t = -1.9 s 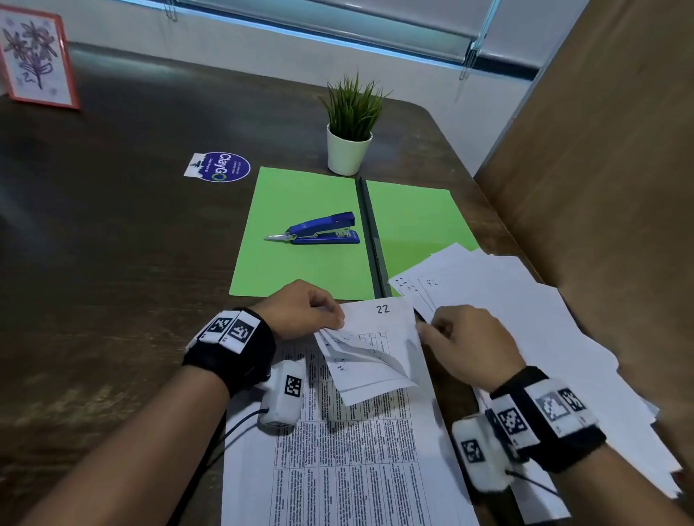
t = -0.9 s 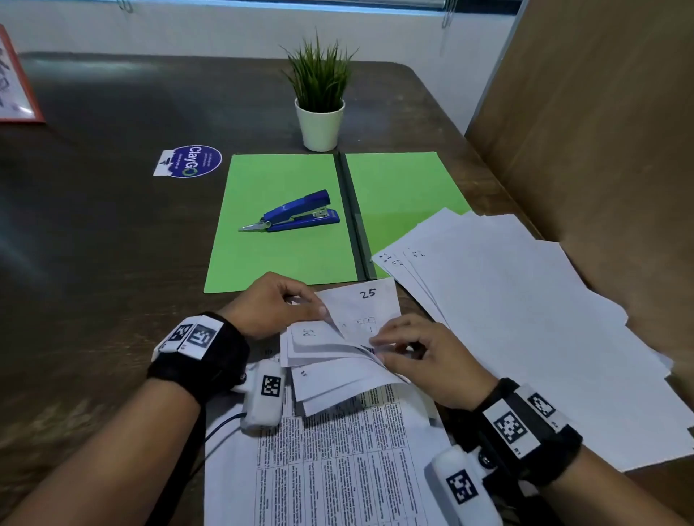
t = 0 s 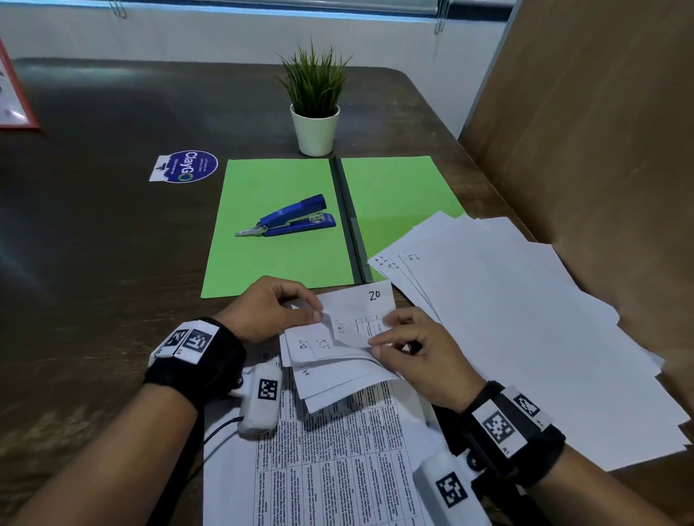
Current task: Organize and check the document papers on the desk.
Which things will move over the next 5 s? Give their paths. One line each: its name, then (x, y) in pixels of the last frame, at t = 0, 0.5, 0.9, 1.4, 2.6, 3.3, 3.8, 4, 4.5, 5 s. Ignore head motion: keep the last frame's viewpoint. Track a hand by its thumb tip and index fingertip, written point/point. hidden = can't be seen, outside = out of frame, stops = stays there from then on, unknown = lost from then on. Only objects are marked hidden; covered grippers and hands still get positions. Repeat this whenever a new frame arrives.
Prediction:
printed sheet numbered 19: (323, 439) (319, 427) (319, 414) (324, 412) (322, 415) (320, 426) (320, 427) (317, 429) (313, 425) (316, 431)
left hand: (321, 317)/(320, 312) (317, 311)/(321, 310) (316, 282)/(310, 307) (314, 295)/(315, 304) (319, 298)/(313, 315) (314, 316)/(306, 299) (315, 317)/(317, 302) (314, 325)/(322, 300) (314, 319)/(322, 313) (313, 321)/(312, 321)
right hand: (371, 350)/(369, 342) (364, 355)/(368, 344) (376, 340)/(387, 312) (393, 325)/(396, 335) (375, 331)/(373, 335) (371, 343)/(369, 312) (370, 335)/(367, 315) (369, 325)/(363, 312) (340, 332)/(341, 328) (398, 286)/(402, 299)

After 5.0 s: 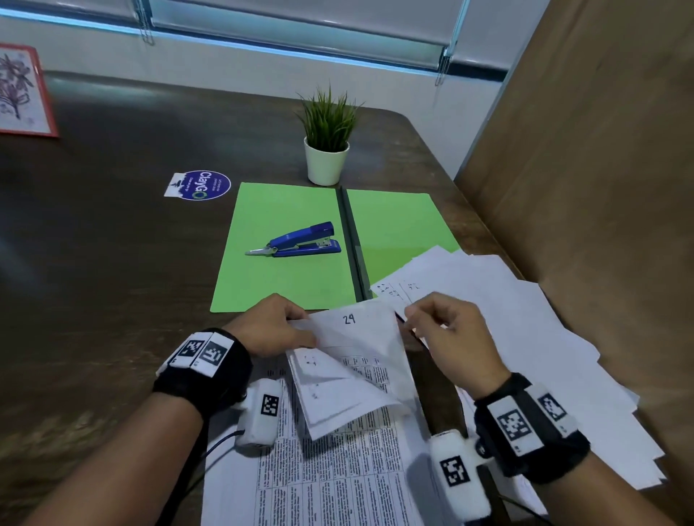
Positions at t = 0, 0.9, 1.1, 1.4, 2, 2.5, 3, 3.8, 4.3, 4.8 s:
printed sheet numbered 18: hidden (390, 373) (392, 359) (523, 277) (531, 345) (529, 355) (529, 355) (529, 355) hidden hidden
printed sheet numbered 19: (317, 450) (319, 452) (317, 454) (319, 445) (328, 425) (328, 426) (330, 422) (363, 429) (484, 328) (521, 311)
left hand: (319, 341)/(318, 341) (323, 342)/(310, 341) (318, 340)/(311, 338) (325, 328)/(311, 343) (326, 314)/(309, 344) (325, 307)/(286, 335) (326, 308)/(287, 337) (308, 320)/(278, 337) (323, 317)/(292, 336) (322, 318)/(296, 344)
right hand: (403, 312)/(406, 324) (398, 366)/(417, 387) (418, 361)/(441, 383) (585, 192)/(578, 207) (434, 339)/(457, 353) (425, 324)/(450, 338) (380, 338)/(388, 357) (410, 346)/(432, 371) (531, 241)/(527, 244) (458, 306)/(468, 320)

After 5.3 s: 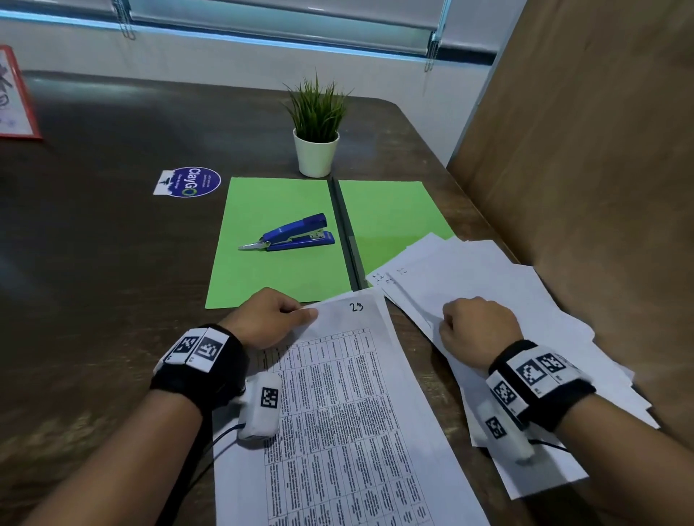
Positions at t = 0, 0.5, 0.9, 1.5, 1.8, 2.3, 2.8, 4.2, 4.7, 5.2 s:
printed sheet numbered 23: (334, 412) (329, 422) (332, 418) (334, 420) (332, 422) (330, 432) (332, 422) stops
left hand: (317, 308)/(295, 334) (316, 316)/(302, 335) (319, 302)/(284, 326) (315, 294)/(283, 327) (312, 289)/(295, 327) (308, 338)/(320, 305) (314, 292)/(320, 316) (315, 308)/(319, 318) (321, 313)/(312, 331) (309, 282)/(272, 313)
right hand: (446, 318)/(459, 330) (366, 353)/(369, 335) (382, 338)/(380, 349) (376, 349)/(376, 345) (373, 365)/(373, 362) (373, 344)/(373, 321) (364, 358)/(379, 379) (373, 340)/(365, 347) (388, 334)/(386, 341) (400, 352)/(428, 376)

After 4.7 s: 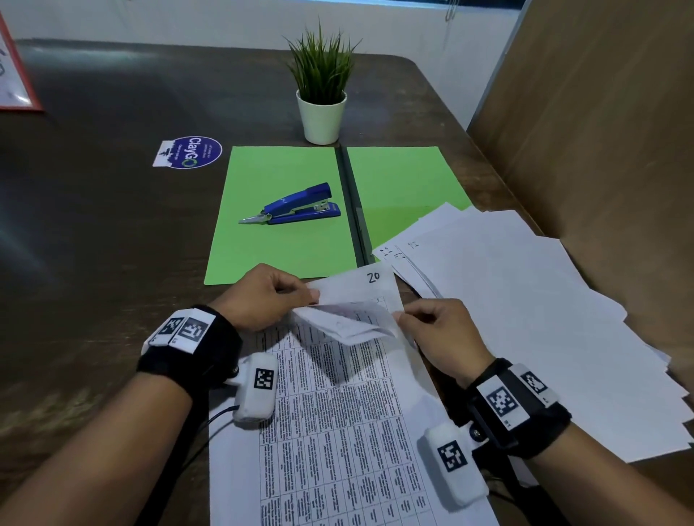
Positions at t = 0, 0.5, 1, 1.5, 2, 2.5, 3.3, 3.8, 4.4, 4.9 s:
printed sheet numbered 20: (363, 289) (370, 292) (481, 257) (516, 269) (523, 312) stops
printed sheet numbered 21: hidden hidden hidden hidden hidden hidden (347, 297) (349, 301) (341, 298) (426, 351)
left hand: (322, 290)/(313, 308) (308, 257)/(268, 290) (292, 240)/(308, 287) (306, 285)/(313, 281) (310, 286)/(319, 284) (319, 296)/(334, 275) (324, 299)/(329, 278) (322, 301)/(330, 277) (329, 304)/(320, 311) (319, 307)/(309, 312)
right hand: (394, 313)/(392, 319) (406, 332)/(436, 357) (533, 167)/(526, 167) (468, 289)/(482, 293) (387, 302)/(393, 299) (384, 311)/(399, 334) (376, 327)/(372, 310) (371, 333)/(371, 308) (358, 313)/(360, 316) (427, 307)/(437, 323)

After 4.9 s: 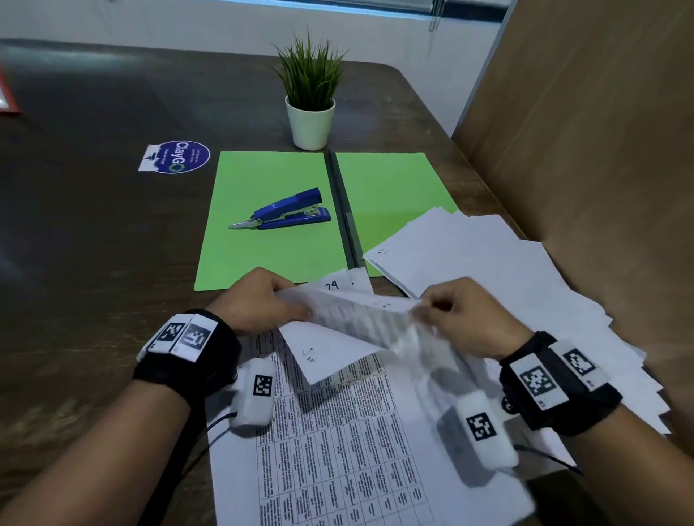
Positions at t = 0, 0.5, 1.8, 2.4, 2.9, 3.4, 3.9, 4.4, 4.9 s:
printed sheet numbered 21: (418, 352) (512, 181) (512, 317) (512, 317) (512, 317) (512, 317) hidden hidden hidden
printed sheet numbered 22: hidden hidden (345, 295) (343, 298) (332, 297) (388, 327) (487, 232) (501, 290) (515, 316)
left hand: (312, 311)/(302, 317) (315, 283)/(316, 299) (315, 282)/(316, 299) (311, 309)/(321, 284) (318, 295)/(314, 308) (318, 303)/(309, 310) (317, 287)/(311, 308) (317, 283)/(292, 315) (314, 279)/(285, 313)
right hand: (418, 309)/(428, 325) (538, 133)/(534, 158) (358, 332)/(360, 313) (360, 325)/(365, 302) (354, 314)/(367, 332) (403, 292)/(412, 306) (578, 133)/(567, 136) (448, 279)/(456, 291) (420, 295)/(437, 306)

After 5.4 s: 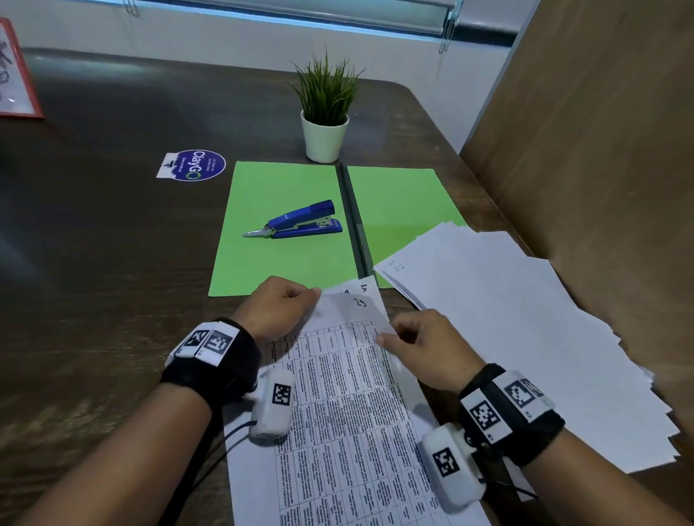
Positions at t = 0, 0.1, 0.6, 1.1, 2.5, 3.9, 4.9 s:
printed sheet numbered 23: (347, 407) (347, 407) (344, 403) (344, 404) (435, 218) (525, 334) (525, 334)
printed sheet numbered 24: hidden hidden hidden hidden (338, 403) (342, 414) (352, 398)
left hand: (320, 287)/(297, 317) (316, 292)/(304, 314) (323, 305)/(331, 298) (329, 297)/(329, 298) (319, 296)/(322, 304) (311, 297)/(324, 302) (327, 296)/(311, 321)
right hand: (377, 334)/(391, 355) (378, 337)/(378, 347) (397, 332)/(401, 352) (384, 370)/(410, 374) (465, 232)/(447, 211) (376, 345)/(375, 315) (392, 345)/(414, 363)

